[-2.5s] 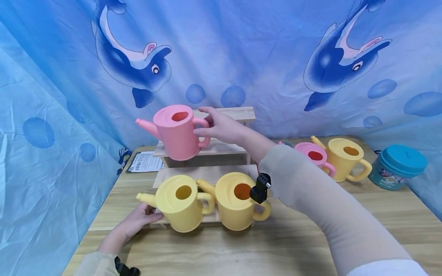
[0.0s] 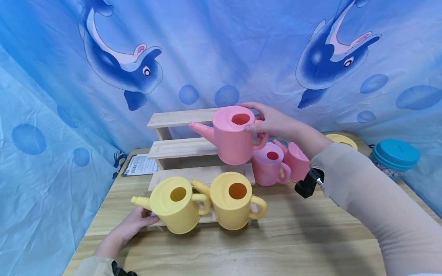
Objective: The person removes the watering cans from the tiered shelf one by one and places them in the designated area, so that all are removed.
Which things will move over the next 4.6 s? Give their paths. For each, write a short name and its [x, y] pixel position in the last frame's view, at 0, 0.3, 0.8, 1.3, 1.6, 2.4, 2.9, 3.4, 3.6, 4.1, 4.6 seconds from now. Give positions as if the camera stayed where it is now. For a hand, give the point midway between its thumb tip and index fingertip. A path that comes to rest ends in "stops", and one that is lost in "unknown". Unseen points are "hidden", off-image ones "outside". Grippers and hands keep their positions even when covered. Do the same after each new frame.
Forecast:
pink watering can: [234, 136] [240, 136] [262, 135] [283, 147] [292, 159] [301, 185] [298, 191] [291, 191] [287, 190] [281, 189] [281, 191]
right hand: [238, 116] [244, 116] [268, 116] [292, 126] [301, 135] [310, 165] [306, 175] [299, 179] [295, 180] [290, 180] [293, 172]

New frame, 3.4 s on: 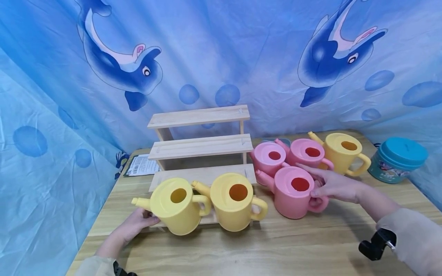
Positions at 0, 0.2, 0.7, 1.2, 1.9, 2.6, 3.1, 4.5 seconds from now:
pink watering can: [293, 192] [288, 191] [282, 191] stops
yellow watering can: [232, 202] [232, 202] [232, 202] [232, 202] [232, 202] [232, 202] [232, 202] [249, 199]
right hand: [301, 180] [297, 180] [292, 180] [295, 173] [262, 171] [243, 189] [242, 188] [249, 188]

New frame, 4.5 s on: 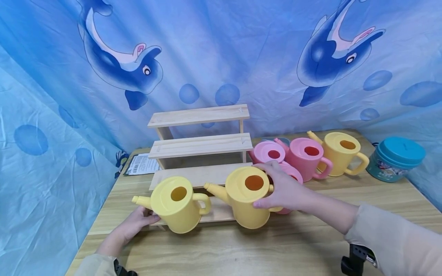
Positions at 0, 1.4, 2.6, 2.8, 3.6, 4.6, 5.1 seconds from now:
yellow watering can: [249, 197] [317, 160] [335, 173] [334, 174] [330, 178] [325, 185] [323, 185]
right hand: [249, 186] [326, 141] [346, 157] [346, 161] [342, 168] [336, 179] [337, 175]

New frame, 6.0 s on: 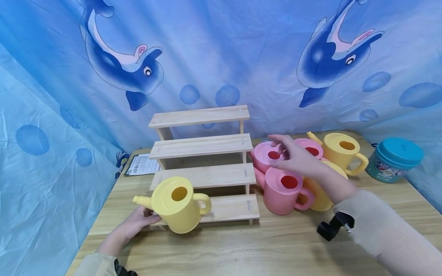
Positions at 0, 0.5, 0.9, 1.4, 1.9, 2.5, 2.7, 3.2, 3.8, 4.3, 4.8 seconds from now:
yellow watering can: [177, 205] [177, 205] [177, 205] [176, 205] [177, 204] [185, 203] [189, 203] [203, 202] [218, 201] [227, 197] [244, 181]
right hand: [267, 151] [213, 161] [192, 176] [179, 188] [177, 192] [188, 191] [192, 191] [204, 189] [215, 191] [228, 184] [246, 165]

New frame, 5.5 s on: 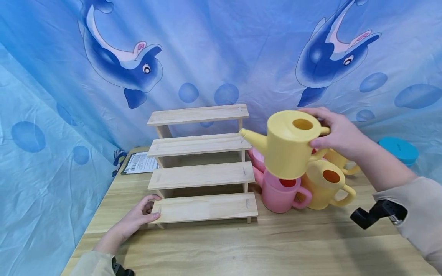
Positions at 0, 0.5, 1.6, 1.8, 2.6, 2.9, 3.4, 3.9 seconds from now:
yellow watering can: [289, 144] [334, 132] [375, 153] [376, 159] [371, 177] [367, 179] [363, 183] [361, 182]
right hand: [300, 125] [348, 113] [396, 137] [395, 145] [384, 161] [380, 167] [374, 171] [374, 176]

